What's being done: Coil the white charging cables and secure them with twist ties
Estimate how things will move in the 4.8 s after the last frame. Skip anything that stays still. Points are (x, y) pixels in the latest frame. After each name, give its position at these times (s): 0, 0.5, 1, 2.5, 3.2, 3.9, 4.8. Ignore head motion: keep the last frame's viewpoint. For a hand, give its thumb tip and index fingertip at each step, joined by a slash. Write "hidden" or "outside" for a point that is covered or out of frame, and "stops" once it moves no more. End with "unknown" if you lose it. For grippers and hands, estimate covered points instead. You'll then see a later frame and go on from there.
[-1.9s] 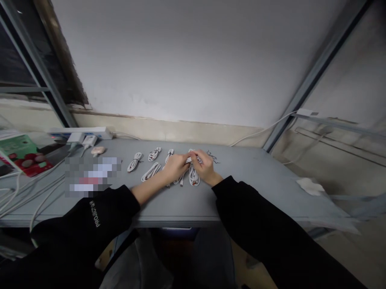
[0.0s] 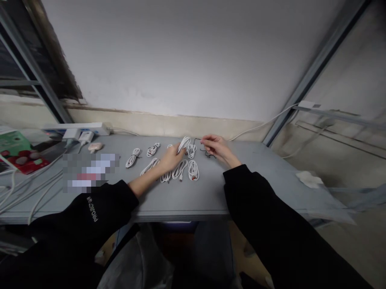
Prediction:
coiled white charging cable: (182, 147) (175, 144) (174, 143) (184, 145) (191, 152) (190, 154) (184, 156)
black twist tie: (198, 140) (184, 149) (185, 148) (184, 147) (189, 151) (189, 153) (185, 153)
left hand: (185, 149)/(186, 152) (185, 144)/(183, 149) (183, 141)/(181, 145) (187, 137)/(183, 154) (196, 152)/(193, 160) (197, 157)/(187, 159) (186, 157)/(184, 158)
right hand: (200, 141)/(202, 141) (183, 155)/(184, 155) (185, 154)/(185, 153) (186, 149)/(189, 150) (190, 150)/(190, 150) (191, 150)/(191, 151) (187, 155)/(186, 157)

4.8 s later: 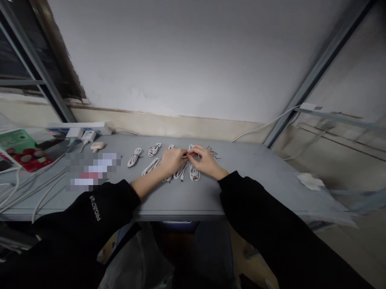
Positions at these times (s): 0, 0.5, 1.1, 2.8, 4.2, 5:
coiled white charging cable: (186, 156) (186, 156) hidden (189, 149) (189, 148) (191, 151)
left hand: (187, 157)/(186, 159) (188, 157)/(186, 158) (191, 155)/(194, 156) unknown
right hand: (189, 156)/(187, 157) (186, 155)/(188, 158) (190, 152)/(189, 154) (191, 150)/(191, 152) (191, 147)/(193, 154) (190, 145)/(194, 151)

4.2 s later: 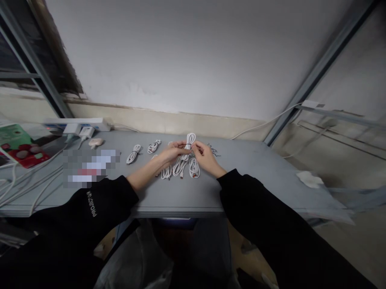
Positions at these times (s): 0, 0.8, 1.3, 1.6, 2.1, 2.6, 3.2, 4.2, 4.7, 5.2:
coiled white charging cable: (189, 145) (190, 149) (190, 146) (192, 146) (182, 142) (182, 142) (181, 146) stops
left hand: (192, 152)/(192, 145) (187, 146)/(191, 146) (189, 147)/(194, 149) (190, 145)/(192, 143) (184, 141)/(181, 138) (182, 140)/(180, 138) (183, 150)/(185, 144) (179, 152)/(182, 151) stops
right hand: (191, 144)/(193, 151) (189, 142)/(193, 148) (192, 146)/(199, 148) (193, 142)/(198, 147) (187, 151)/(189, 147) (184, 153)/(184, 144) (184, 146)/(184, 146) (187, 150)/(192, 147) (188, 150)/(193, 146) (191, 150)/(195, 147)

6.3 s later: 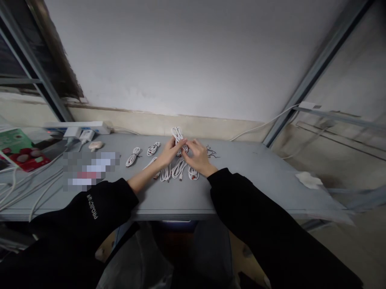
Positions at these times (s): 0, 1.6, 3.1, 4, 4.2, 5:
coiled white charging cable: (179, 138) (188, 155) (182, 143) (181, 143) (182, 144) (185, 155)
black twist tie: hidden (214, 155) (209, 154) (214, 154) (215, 155) (189, 145)
left hand: (186, 138)/(185, 139) (186, 156)/(181, 161) (184, 144)/(183, 150) (186, 150)/(186, 147) (185, 150)/(185, 149) (191, 154)/(190, 155)
right hand: (183, 148)/(179, 143) (181, 152)/(178, 152) (210, 156)/(212, 156) (217, 159)/(216, 159) (216, 158)/(217, 159) (189, 149)/(190, 148)

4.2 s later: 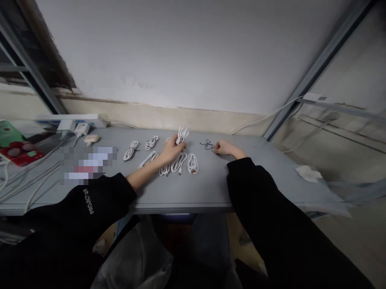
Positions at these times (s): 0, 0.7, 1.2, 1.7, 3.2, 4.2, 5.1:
coiled white charging cable: (181, 137) (184, 149) (188, 141) (189, 141) (186, 144) (189, 142) (187, 141)
black twist tie: (214, 149) (188, 138) (189, 142) stops
left hand: (184, 144)/(185, 143) (190, 148)/(190, 149) (189, 137)/(187, 147) (191, 135)/(188, 144) (188, 136)/(189, 141) (190, 145)/(193, 146) (188, 144)/(191, 144)
right hand: (215, 152)/(216, 153) (189, 142)/(189, 141) (191, 144)/(190, 147) (190, 144)/(192, 148) (187, 148)/(187, 149) (189, 143)/(189, 147) (187, 143)/(190, 143)

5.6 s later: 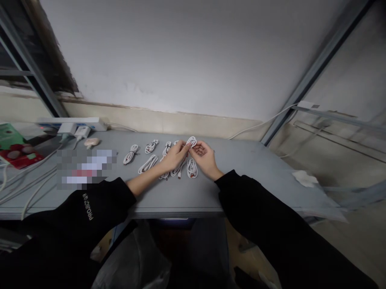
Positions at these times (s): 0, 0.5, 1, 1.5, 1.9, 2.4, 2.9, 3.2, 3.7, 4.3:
left hand: (190, 144)/(189, 150) (188, 139)/(186, 149) (190, 136)/(188, 148) (189, 139)/(186, 149) (188, 138)/(184, 149) (190, 141)/(187, 150) (187, 140)/(184, 150) (187, 141)/(184, 148) (189, 141)/(186, 149) (191, 145)/(191, 148)
right hand: (187, 148)/(192, 147) (190, 144)/(191, 148) (188, 147)/(190, 154) (187, 147)/(188, 152) (188, 145)/(187, 151) (188, 147)/(194, 152) (186, 148)/(189, 153) (185, 151)/(188, 153) (187, 149)/(188, 153) (191, 147)/(192, 152)

